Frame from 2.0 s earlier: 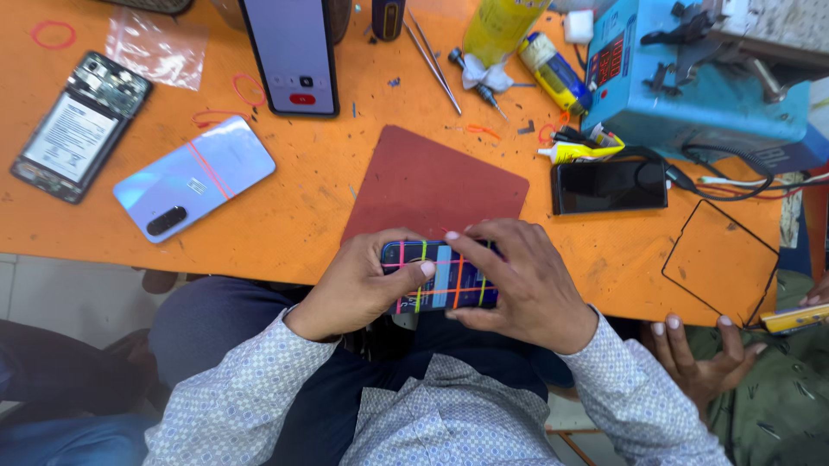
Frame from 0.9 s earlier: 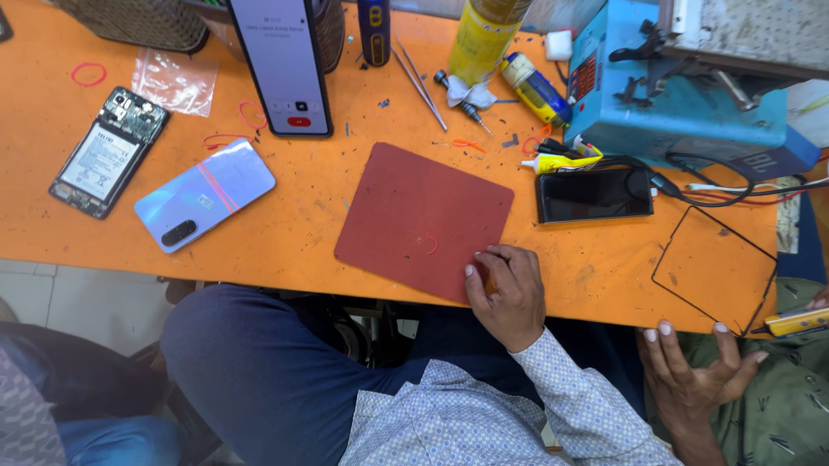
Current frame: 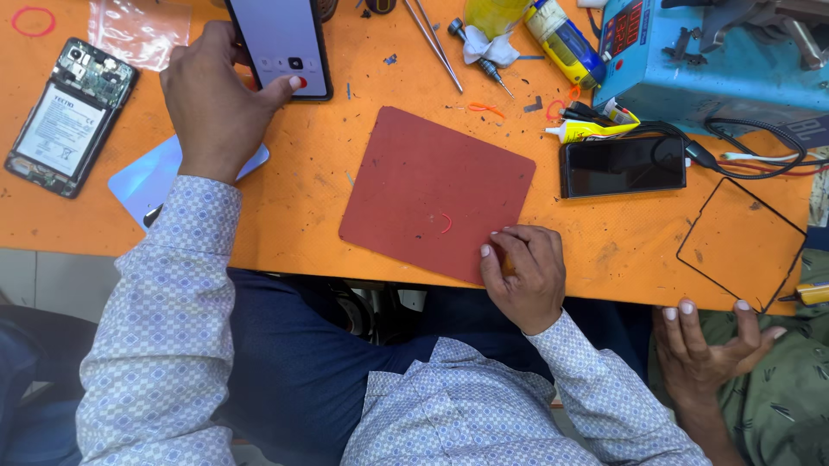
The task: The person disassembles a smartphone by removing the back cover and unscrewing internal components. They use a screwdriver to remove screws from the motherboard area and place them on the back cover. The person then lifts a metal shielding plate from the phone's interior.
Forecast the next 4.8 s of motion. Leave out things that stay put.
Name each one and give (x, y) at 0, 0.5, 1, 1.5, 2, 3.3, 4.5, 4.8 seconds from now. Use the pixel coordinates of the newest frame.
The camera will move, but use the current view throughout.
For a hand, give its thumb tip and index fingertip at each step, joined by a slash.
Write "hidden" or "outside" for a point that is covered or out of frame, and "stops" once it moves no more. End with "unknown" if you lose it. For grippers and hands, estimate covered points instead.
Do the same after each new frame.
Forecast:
lavender smartphone: (158, 179) (158, 179) (158, 179) (187, 155) (238, 180) (412, 242) (405, 243) (401, 240)
orange rubber band: hidden hidden hidden (196, 154) (253, 148) (424, 241) (441, 147) (439, 152)
left hand: (293, 88)/(252, 51) (289, 93)/(227, 23) (264, 115)/(227, 53) (234, 192)/(172, 126) (300, 160)/(255, 126) (442, 252)/(454, 254) (397, 207)/(465, 229) (394, 208)/(463, 224)
right hand: (485, 240)/(493, 228) (483, 245)/(493, 234) (485, 244)/(495, 234) (484, 243)/(492, 232) (483, 241)/(488, 232) (446, 247)/(447, 246) (451, 142)/(454, 140) (450, 148)/(448, 147)

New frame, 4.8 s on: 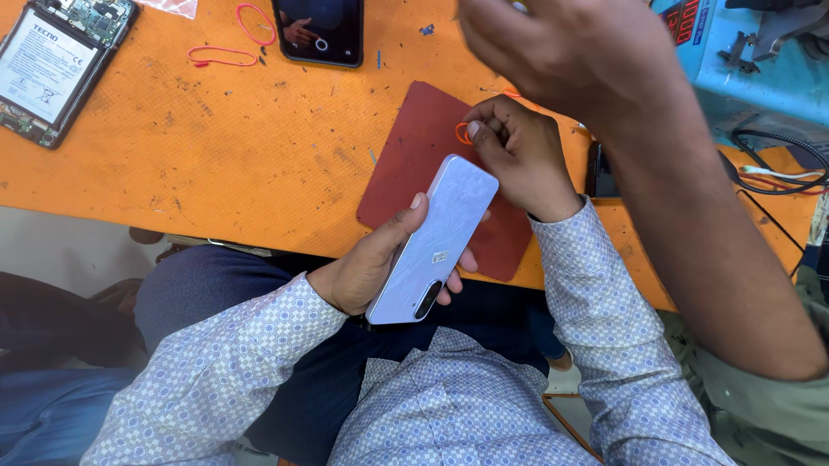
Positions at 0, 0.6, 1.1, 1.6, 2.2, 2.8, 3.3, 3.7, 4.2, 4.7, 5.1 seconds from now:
lavender smartphone: (434, 239) (397, 204) (149, 84) outside hidden hidden hidden hidden hidden hidden hidden
open Tecno phone with exposed battery: (57, 62) (57, 62) (57, 62) (57, 62) (33, 72) (396, 189) (472, 223) (480, 226) (476, 227) stops
orange rubber band: (464, 132) (467, 168) (462, 176) (457, 180) (458, 163) (429, 26) stops
left hand: (413, 193)/(483, 215) (382, 171)/(429, 170) (141, 72)/(159, 54) (18, 65)/outside (51, 69)/(60, 40) (402, 207)/(396, 166) (419, 245)/(394, 236) (440, 261)/(436, 195) stops
right hand: (473, 128)/(470, 126) (475, 158)/(471, 154) (472, 170)/(471, 165) (466, 171)/(468, 166) (471, 151)/(471, 143) (492, 274)/(491, 245) (484, 275)/(497, 204) (488, 208)/(493, 196) (477, 210)/(480, 197) (480, 214)/(478, 194) (475, 219)/(476, 201)

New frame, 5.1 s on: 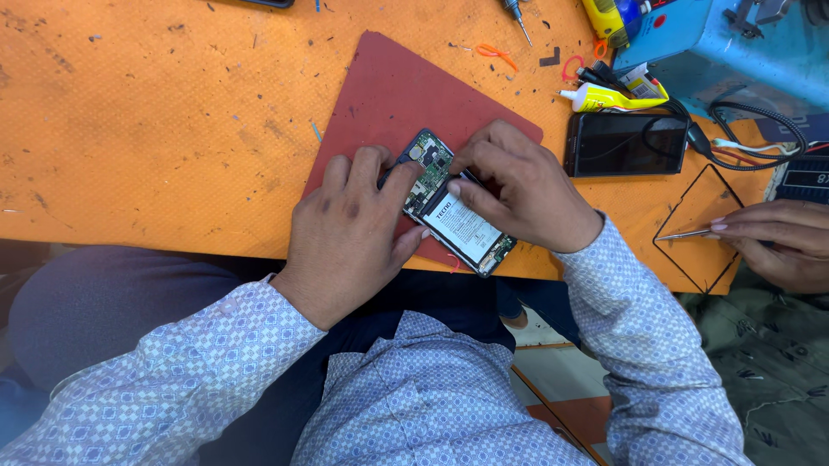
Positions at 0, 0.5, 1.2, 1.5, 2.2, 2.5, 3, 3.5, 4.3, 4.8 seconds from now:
open Tecno phone with exposed battery: (456, 203) (456, 202) (456, 203) (458, 205) (462, 199) (472, 200) (456, 204) (451, 206) (474, 202) (346, 152)
right hand: (456, 191)/(458, 171) (459, 188)/(463, 170) (450, 194)/(453, 175) (455, 195)/(452, 174) (468, 256)/(470, 176) (467, 203)/(477, 166) (462, 156)/(469, 154) (461, 175)/(471, 153) (468, 249)/(501, 155) (460, 219)/(496, 144)

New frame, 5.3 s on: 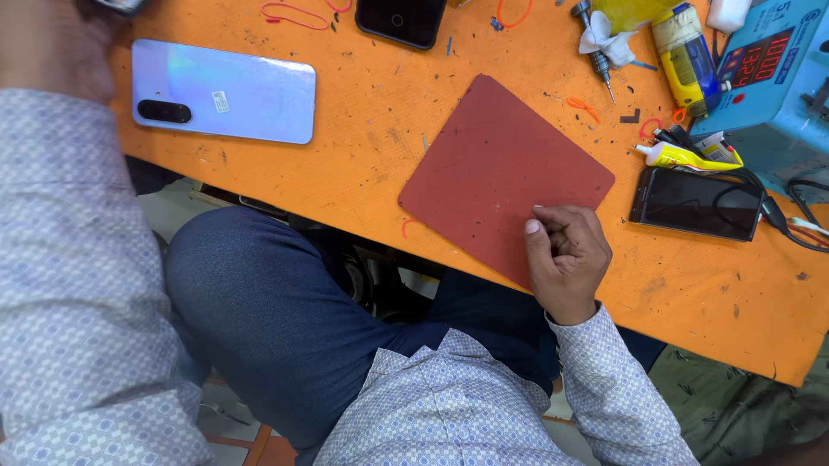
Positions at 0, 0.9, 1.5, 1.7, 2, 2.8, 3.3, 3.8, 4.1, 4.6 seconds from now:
lavender smartphone: (223, 92) (267, 91) (558, 155) (557, 153) (561, 150) (549, 142) (547, 127) (543, 137) stops
open Tecno phone with exposed battery: (357, 91) outside stops
right hand: (536, 220)/(539, 212) (539, 217)/(544, 212) (607, 222)/(624, 215) (561, 195)/(588, 188) (565, 176)/(586, 168) (548, 180)/(588, 174) (538, 195)/(591, 154) (547, 206)/(592, 180) (556, 210)/(591, 188) (550, 220)/(578, 172)

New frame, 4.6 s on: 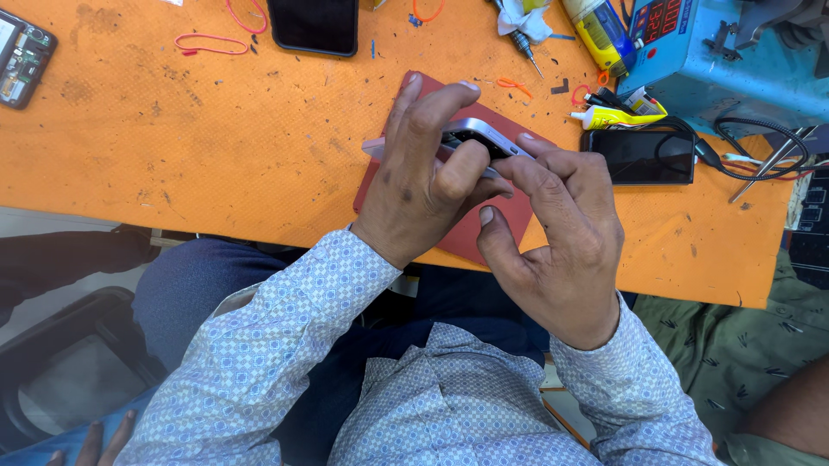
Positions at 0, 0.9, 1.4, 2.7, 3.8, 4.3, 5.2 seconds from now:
lavender smartphone: (469, 137) (490, 147) (496, 152) (479, 139) (501, 142) (507, 142) (514, 142)
lavender phone back cover: hidden hidden hidden hidden (484, 170) (485, 174) (510, 178)
left hand: (516, 188)/(477, 149) (517, 181)/(487, 152) (504, 175)/(514, 159) (510, 184)/(493, 146) (495, 203)/(478, 159) (494, 200)/(472, 162) (473, 168)/(494, 151)
right hand: (493, 213)/(507, 163) (515, 220)/(523, 171) (507, 217)/(520, 166) (494, 217)/(499, 165) (514, 208)/(503, 168) (519, 207)/(509, 167) (530, 207)/(520, 170)

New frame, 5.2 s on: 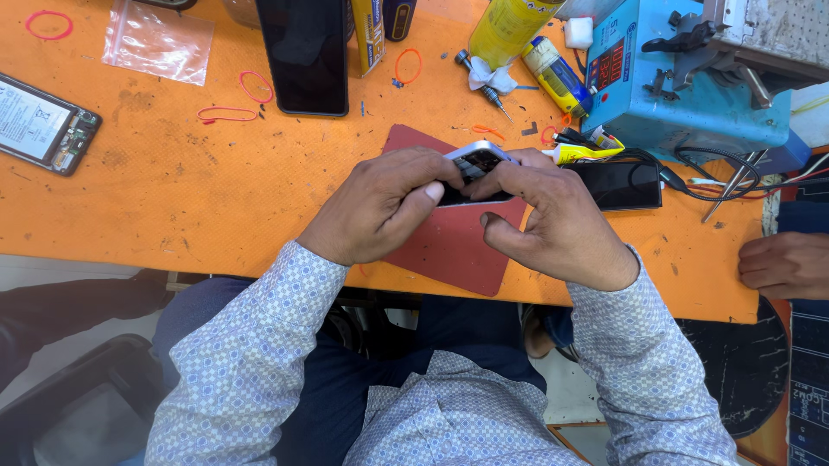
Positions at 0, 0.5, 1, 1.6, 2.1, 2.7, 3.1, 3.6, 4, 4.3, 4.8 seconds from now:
lavender smartphone: (469, 171) (449, 173) (417, 148) (414, 157) (409, 169) (402, 187) (410, 199) (414, 200) (416, 197) (401, 186) (418, 270)
lavender phone back cover: (469, 202) (459, 202) (442, 157) (441, 171) (474, 177) (476, 175) (479, 189) (481, 191) (484, 192) (567, 183) (444, 97)
left hand: (436, 195)/(453, 180) (439, 200)/(458, 167) (420, 173)/(422, 125) (420, 177)/(414, 116) (415, 173)/(400, 106) (410, 178)/(418, 158) (424, 170)/(423, 151) (425, 172)/(429, 167) (421, 169)/(422, 163) (405, 156)/(410, 149) (442, 254)/(451, 245)
right hand: (490, 226)/(478, 194) (484, 221)/(489, 181) (392, 227)/(430, 137) (429, 210)/(422, 153) (479, 207)/(465, 170) (486, 205)/(488, 160) (482, 184)/(476, 183) (489, 180)/(478, 189) (499, 180)/(486, 186) (568, 184)/(552, 183) (459, 157)/(468, 110)

